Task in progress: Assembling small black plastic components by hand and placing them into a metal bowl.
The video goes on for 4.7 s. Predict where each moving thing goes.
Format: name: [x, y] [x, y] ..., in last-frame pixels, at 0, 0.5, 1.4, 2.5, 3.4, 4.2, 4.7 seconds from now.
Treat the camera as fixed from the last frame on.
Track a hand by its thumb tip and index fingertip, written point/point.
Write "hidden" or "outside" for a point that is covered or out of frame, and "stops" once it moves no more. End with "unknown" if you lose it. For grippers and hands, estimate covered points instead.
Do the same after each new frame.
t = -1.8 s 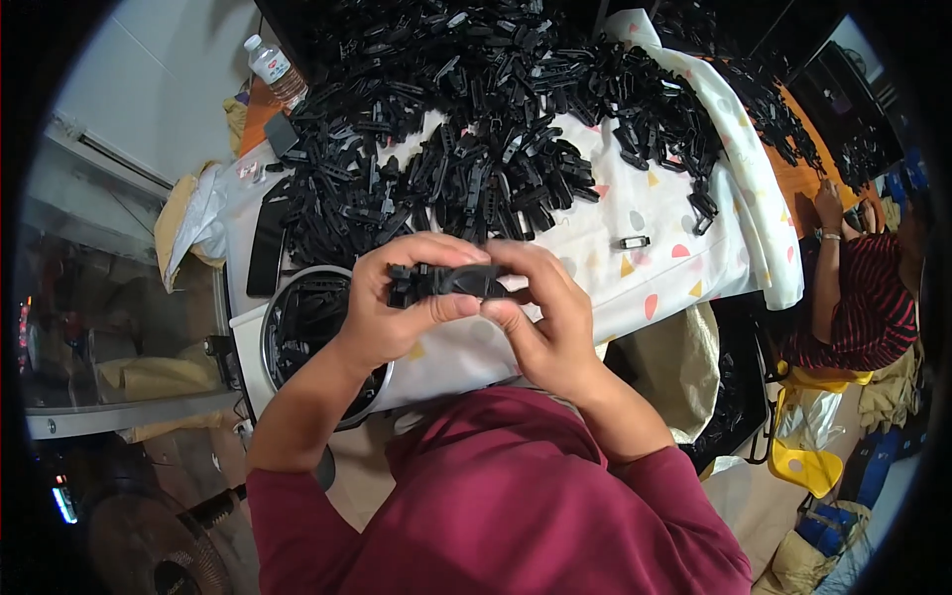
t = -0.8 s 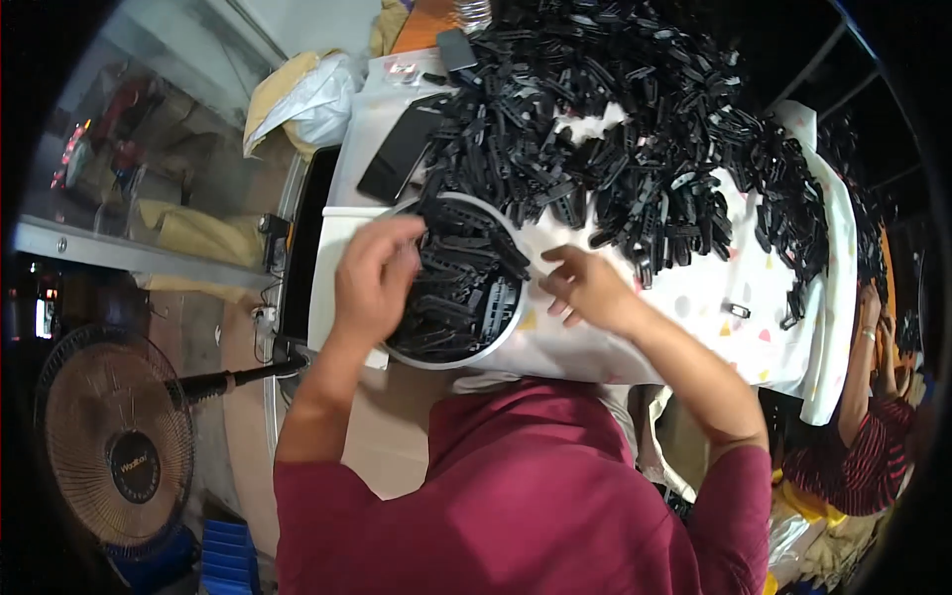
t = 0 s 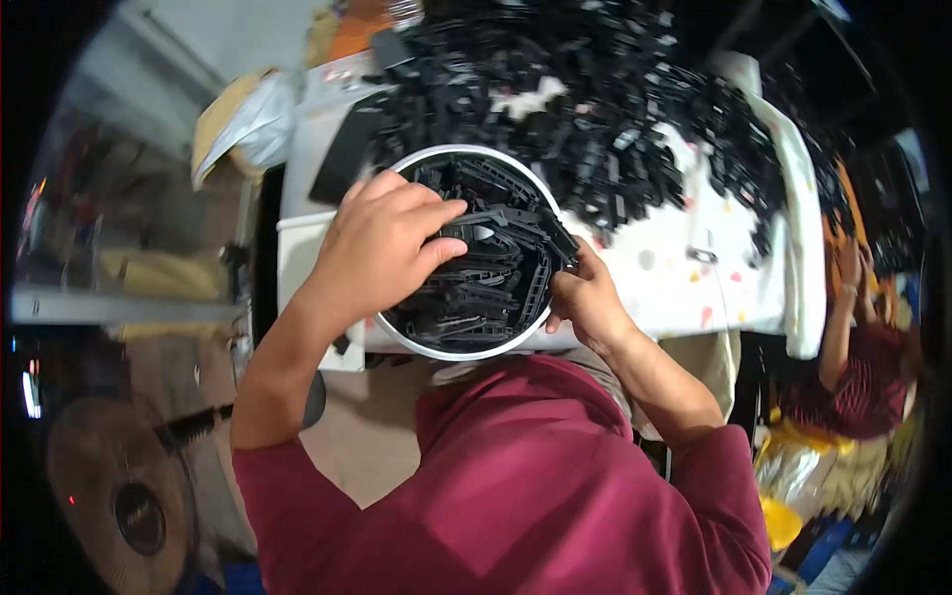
round metal bowl: [466, 253] [748, 377] [583, 251] [384, 252] stops
black plastic clip assembly: hidden hidden hidden hidden [633, 253] [532, 276] [556, 201]
left hand: [459, 249]/[457, 205] [653, 373]/[667, 357] [496, 275]/[481, 236] [553, 204]/[545, 172] [613, 256]/[611, 248] [530, 283]/[543, 251] [554, 211]/[550, 206]
right hand: [552, 280]/[544, 240] [756, 432]/[771, 409] [670, 327]/[689, 287] [598, 205]/[603, 189] [618, 297]/[627, 283] [600, 295]/[610, 267] [621, 255]/[628, 248]

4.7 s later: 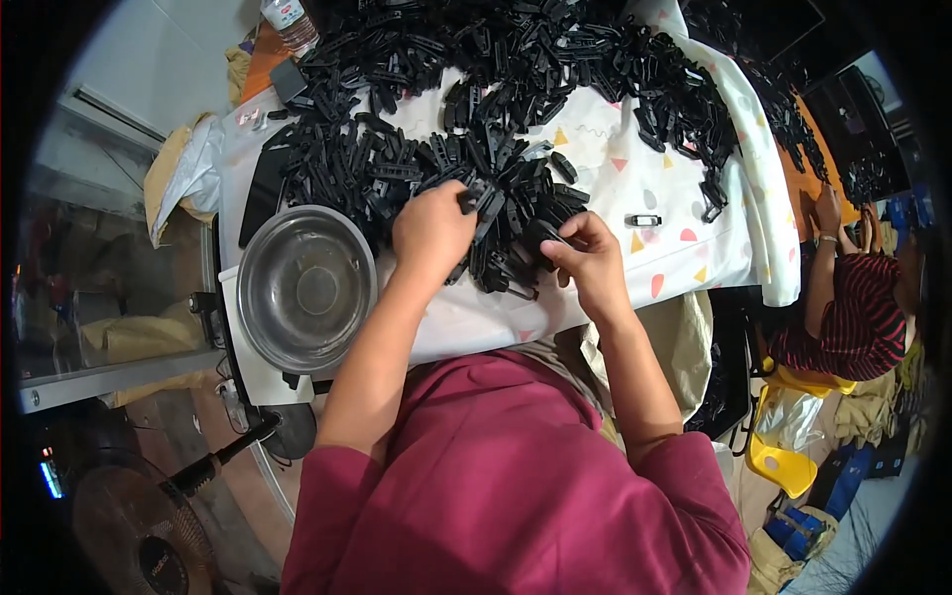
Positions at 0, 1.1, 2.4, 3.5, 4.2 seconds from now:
black plastic clip assembly: [470, 198] [500, 324] [478, 223] [427, 345] hidden
left hand: [469, 209]/[465, 204] [498, 342]/[500, 301] [510, 252]/[508, 223] [425, 353]/[420, 313] [477, 225]/[461, 220]
right hand: [546, 243]/[553, 234] [508, 342]/[526, 274] [553, 263]/[556, 237] [468, 341]/[478, 291] [545, 228]/[566, 215]

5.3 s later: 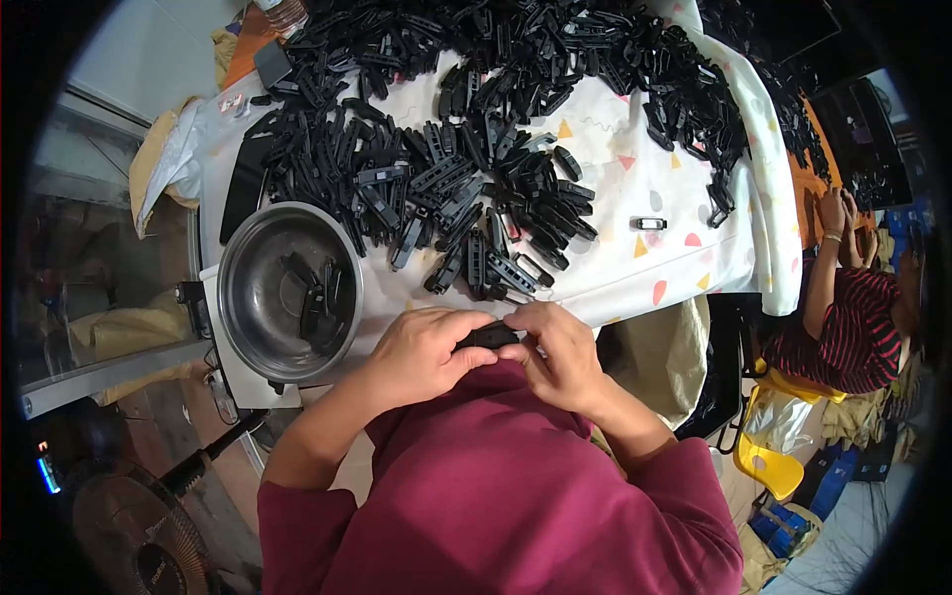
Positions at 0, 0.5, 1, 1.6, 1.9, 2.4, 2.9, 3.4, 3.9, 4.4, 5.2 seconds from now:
black plastic clip assembly: [489, 336] [483, 307] [475, 274] [457, 301] [364, 267] [434, 264] [440, 260] [483, 306] [322, 294] [415, 310] hidden
left hand: [489, 357]/[488, 317] [477, 268]/[464, 253] [488, 279]/[481, 253] [466, 311]/[461, 284] [401, 260]/[387, 238] [426, 268]/[425, 264] [486, 274]/[489, 261] [489, 338]/[479, 292] [341, 309]/[329, 277] [410, 327]/[389, 292] [419, 241]/[401, 207]
right hand: [505, 347]/[513, 303] [550, 258]/[550, 232] [525, 293]/[530, 276] [483, 326]/[501, 290] [547, 244]/[553, 212] [543, 248]/[534, 215] [542, 289]/[532, 255] [502, 323]/[509, 279] [545, 234]/[558, 215] [486, 298]/[484, 255] [535, 232]/[549, 205]

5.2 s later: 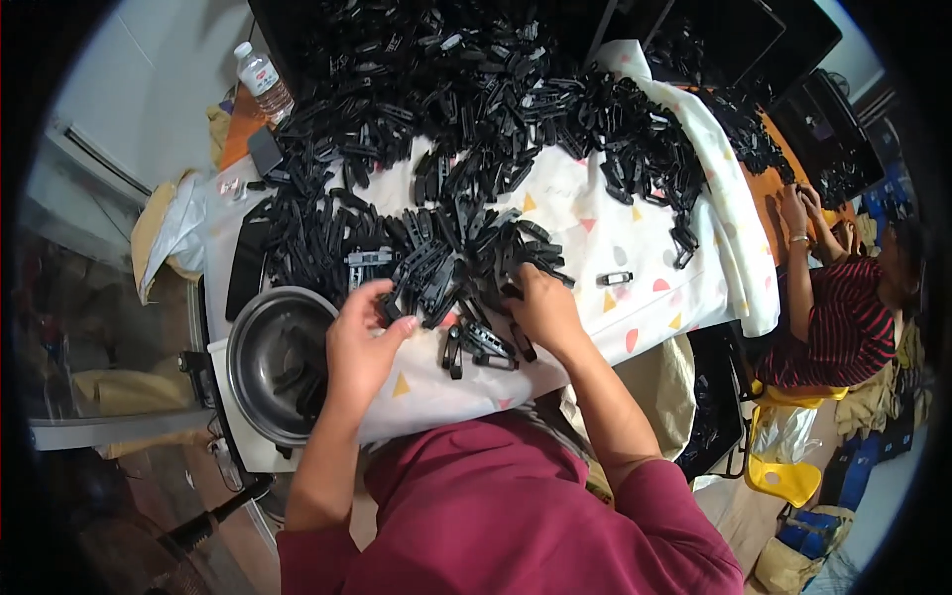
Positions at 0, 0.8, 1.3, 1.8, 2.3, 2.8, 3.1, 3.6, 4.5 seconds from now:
black plastic clip assembly: hidden [467, 339] [473, 362] [364, 310] [423, 284] [433, 290] [452, 303] [508, 315] [307, 337]
small black plastic piece: hidden hidden hidden hidden [535, 277] [543, 281] [519, 319] [519, 321] hidden
left hand: [405, 317]/[386, 287] [411, 351]/[454, 301] [487, 392]/[469, 334] [380, 295]/[379, 286] [452, 285]/[440, 278] [456, 263]/[459, 272] [477, 284]/[482, 292] [522, 349]/[506, 301] [331, 358]/[312, 326]
right hand: [511, 299]/[521, 272] [509, 378]/[515, 370] [487, 374]/[503, 338] [536, 292]/[544, 273] [544, 289]/[554, 281] [561, 280]/[560, 271] [543, 302]/[537, 294] [545, 309]/[546, 303] [578, 294]/[583, 267]

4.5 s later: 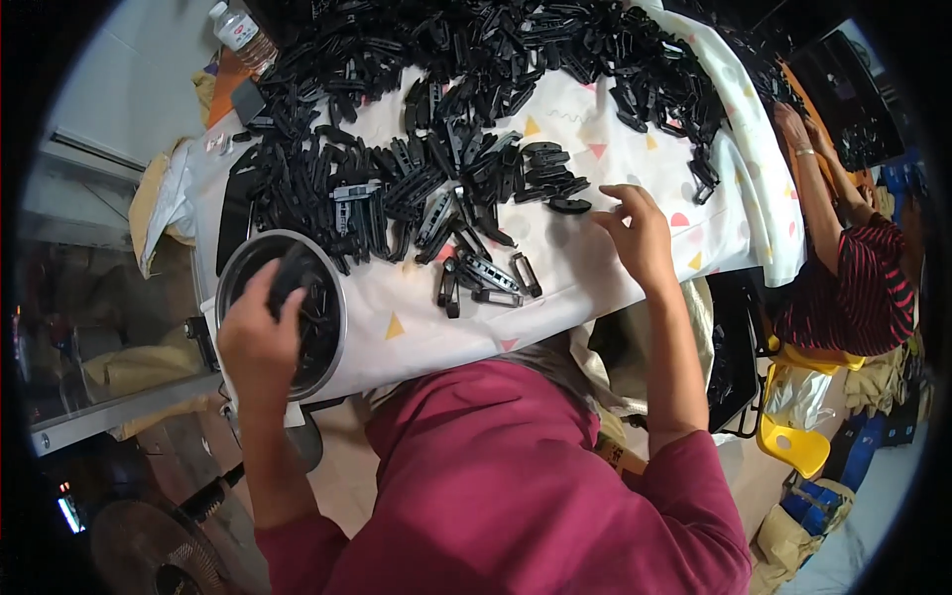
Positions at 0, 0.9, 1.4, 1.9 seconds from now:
black plastic clip assembly: hidden [448, 219] [483, 249] [468, 283]
left hand: [316, 300]/[295, 267] [433, 252]/[430, 244] [459, 223]/[473, 218] [473, 318]/[464, 278]
right hand: [590, 225]/[596, 195] [530, 226]/[525, 195] [517, 262]/[514, 248] [494, 300]/[495, 252]

